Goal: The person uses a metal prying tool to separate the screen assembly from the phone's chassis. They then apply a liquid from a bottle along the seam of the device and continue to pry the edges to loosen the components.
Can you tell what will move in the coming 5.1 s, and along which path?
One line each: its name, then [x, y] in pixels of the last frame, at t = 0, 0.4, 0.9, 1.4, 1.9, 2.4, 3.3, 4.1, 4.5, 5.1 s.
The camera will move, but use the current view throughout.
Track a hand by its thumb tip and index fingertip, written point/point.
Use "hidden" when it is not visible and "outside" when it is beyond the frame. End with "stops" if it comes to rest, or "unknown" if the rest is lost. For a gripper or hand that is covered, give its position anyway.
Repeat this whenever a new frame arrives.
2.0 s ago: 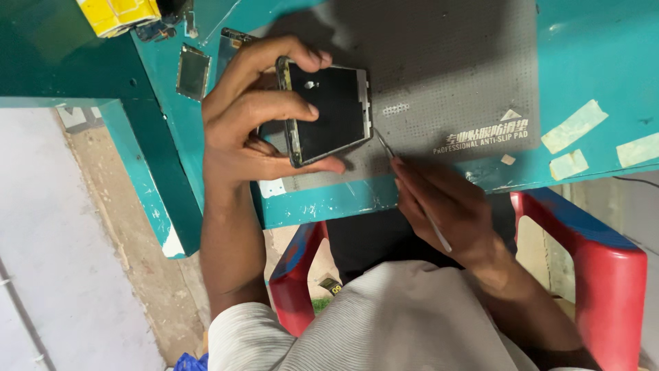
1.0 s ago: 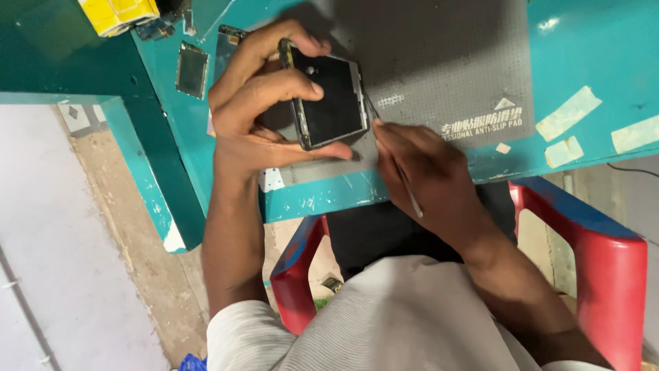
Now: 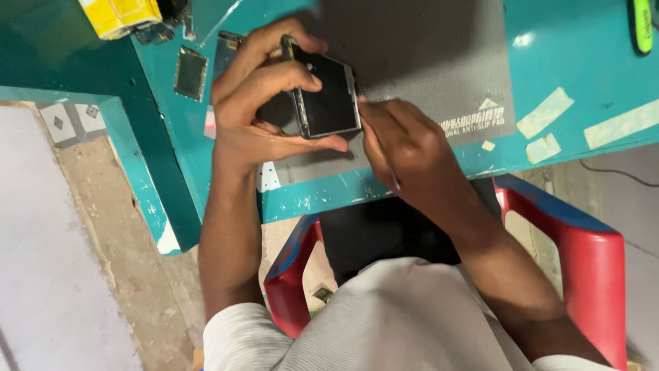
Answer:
metal tweezers: [376, 139] [376, 136] [384, 130] [399, 138] [416, 173] [419, 173] [407, 187] [387, 162] [392, 176] [389, 163]
right hand: [369, 135]/[363, 107] [366, 131]/[361, 106] [367, 123]/[361, 101] [381, 133]/[373, 115] [398, 165]/[386, 147] [397, 165]/[390, 147] [390, 180]/[385, 159] [376, 152]/[367, 125] [377, 164]/[369, 137] [374, 150]/[367, 127]

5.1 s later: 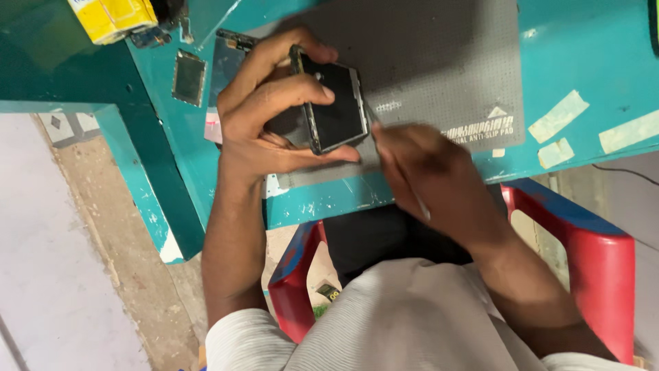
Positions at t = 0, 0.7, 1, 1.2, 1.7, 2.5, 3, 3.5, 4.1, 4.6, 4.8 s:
black phone chassis: [332, 104] [331, 106] [332, 104] [328, 106] [332, 103] [372, 69] [368, 81] [343, 101] [351, 94] stops
metal tweezers: [397, 163] [435, 165] [444, 152] [443, 148] [445, 142] [448, 132] [421, 147] [385, 171] [419, 170] [422, 179] [418, 196]
left hand: [363, 158]/[326, 91] [359, 163]/[325, 95] [359, 163]/[325, 97] [358, 164]/[324, 97] [360, 166]/[328, 96] [397, 120]/[411, 124] [377, 177]/[345, 33] [355, 190]/[345, 26] [372, 182]/[358, 51] stops
right hand: [382, 150]/[374, 126] [413, 160]/[401, 143] [418, 151]/[403, 137] [418, 149]/[403, 135] [415, 140]/[404, 133] [414, 148]/[417, 129] [394, 150]/[401, 136] [364, 178]/[365, 159] [403, 178]/[417, 137] [412, 182]/[420, 155] [411, 197]/[418, 176]

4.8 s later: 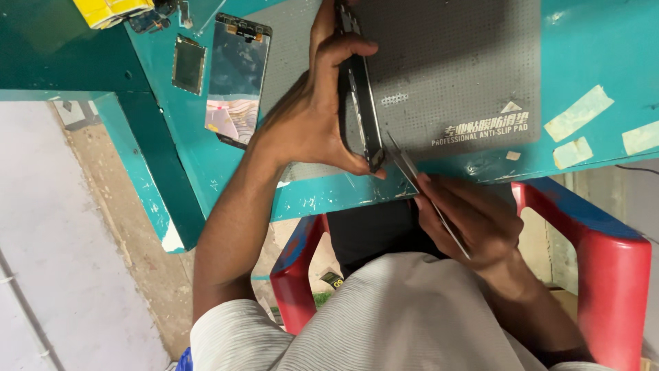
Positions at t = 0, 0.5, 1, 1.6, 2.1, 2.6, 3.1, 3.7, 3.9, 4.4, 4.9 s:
metal tweezers: [426, 196] [422, 205] [422, 204] [424, 205] [423, 204] [408, 207] [417, 205] [424, 194] [422, 195] [420, 195] [414, 186]
left hand: [381, 176]/[364, 43] [377, 176]/[363, 46] [375, 175]/[359, 50] [373, 173]/[359, 51] [371, 173]/[352, 55] [376, 179]/[356, 58] [370, 173]/[352, 56] stops
right hand: [420, 196]/[427, 175] [417, 201]/[420, 185] [415, 201]/[420, 187] [415, 201]/[419, 186] [413, 199]/[419, 182] [397, 202]/[403, 188] [408, 198]/[414, 184] [416, 186]/[422, 174] [413, 189]/[419, 177] [411, 190]/[417, 177] [404, 186]/[408, 168]

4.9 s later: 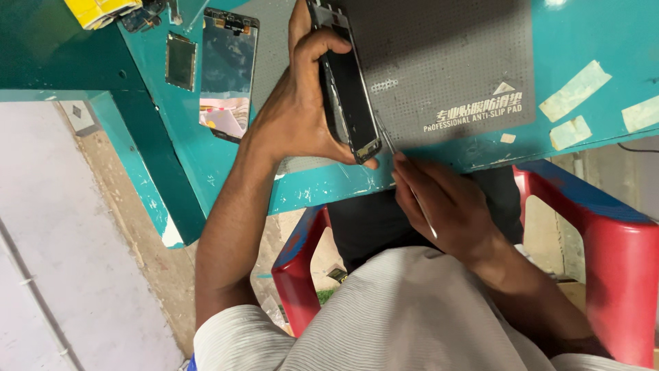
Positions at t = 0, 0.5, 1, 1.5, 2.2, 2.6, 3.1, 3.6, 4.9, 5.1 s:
black phone chassis: [345, 80] [344, 82] [340, 79] [342, 80] [338, 78] [283, 91] [277, 159] [316, 145] [332, 145] [337, 142]
metal tweezers: [406, 176] [405, 171] [386, 133] [391, 137] [415, 153] [433, 28] [365, 11] stops
left hand: [368, 164]/[334, 44] [368, 165]/[335, 39] [371, 162]/[330, 37] [373, 166]/[329, 34] [373, 166]/[324, 29] [348, 178]/[226, 41] [332, 249]/[219, 144] [326, 245]/[229, 148] [330, 225]/[278, 164] [326, 227]/[257, 153]
right hand: [396, 178]/[398, 158] [393, 170]/[391, 147] [376, 132]/[373, 107] [381, 144]/[381, 116] [405, 162]/[403, 135] [430, 55]/[416, 10] [370, 84]/[355, 91] [375, 86]/[371, 90] [381, 67]/[379, 83] [396, 56]/[391, 74]

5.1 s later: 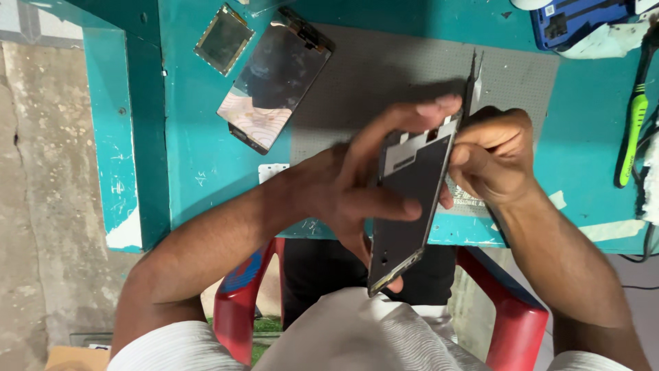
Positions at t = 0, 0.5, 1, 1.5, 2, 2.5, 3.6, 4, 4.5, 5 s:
black phone chassis: [410, 204] [410, 202] [411, 198] [409, 189] [402, 182] [398, 182] [388, 167] [391, 179] [406, 195] [403, 192]
dark bottle with label: hidden hidden hidden hidden hidden hidden hidden hidden [578, 33] [556, 39]
left hand: [390, 282]/[415, 216] [382, 282]/[414, 212] [381, 275]/[411, 203] [382, 274]/[409, 191] [382, 266]/[404, 180] [377, 272]/[399, 185] [394, 256]/[390, 123] [398, 264]/[394, 136] [395, 280]/[415, 166] [382, 286]/[421, 170]
right hand: [460, 150]/[442, 157] [466, 154]/[441, 152] [462, 145]/[447, 152] [458, 152]/[442, 151] [456, 146]/[441, 141] [444, 162]/[433, 157] unknown

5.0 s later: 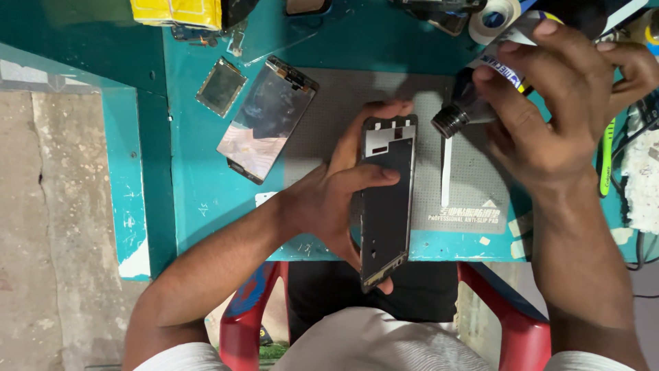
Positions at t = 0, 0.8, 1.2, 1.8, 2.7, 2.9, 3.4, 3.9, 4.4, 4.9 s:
black phone chassis: [387, 200] [382, 186] [362, 129] [329, 162] [361, 142] [380, 150] [333, 110] [374, 138] [369, 141] [414, 150]
dark bottle with label: [496, 74] [518, 77] [546, 61] [542, 68] [492, 95] [495, 94] [502, 97] [521, 84] [514, 86] [515, 77]
left hand: [379, 291]/[394, 175] [330, 234]/[407, 113] [290, 86]/[378, 91] [279, 70]/[345, 102] [378, 143]/[370, 71] [381, 170]/[395, 96] [342, 144]/[346, 82] [381, 219]/[396, 115] [361, 212]/[409, 95] [404, 224]/[434, 148]
right hand: [504, 92]/[490, 86] [514, 112]/[524, 81] [540, 97]/[565, 55] [506, 91]/[562, 45] [469, 117]/[502, 83] [471, 121]/[504, 84] [478, 117]/[516, 85] [502, 104]/[546, 65] [500, 107]/[540, 68] [503, 104]/[537, 57]

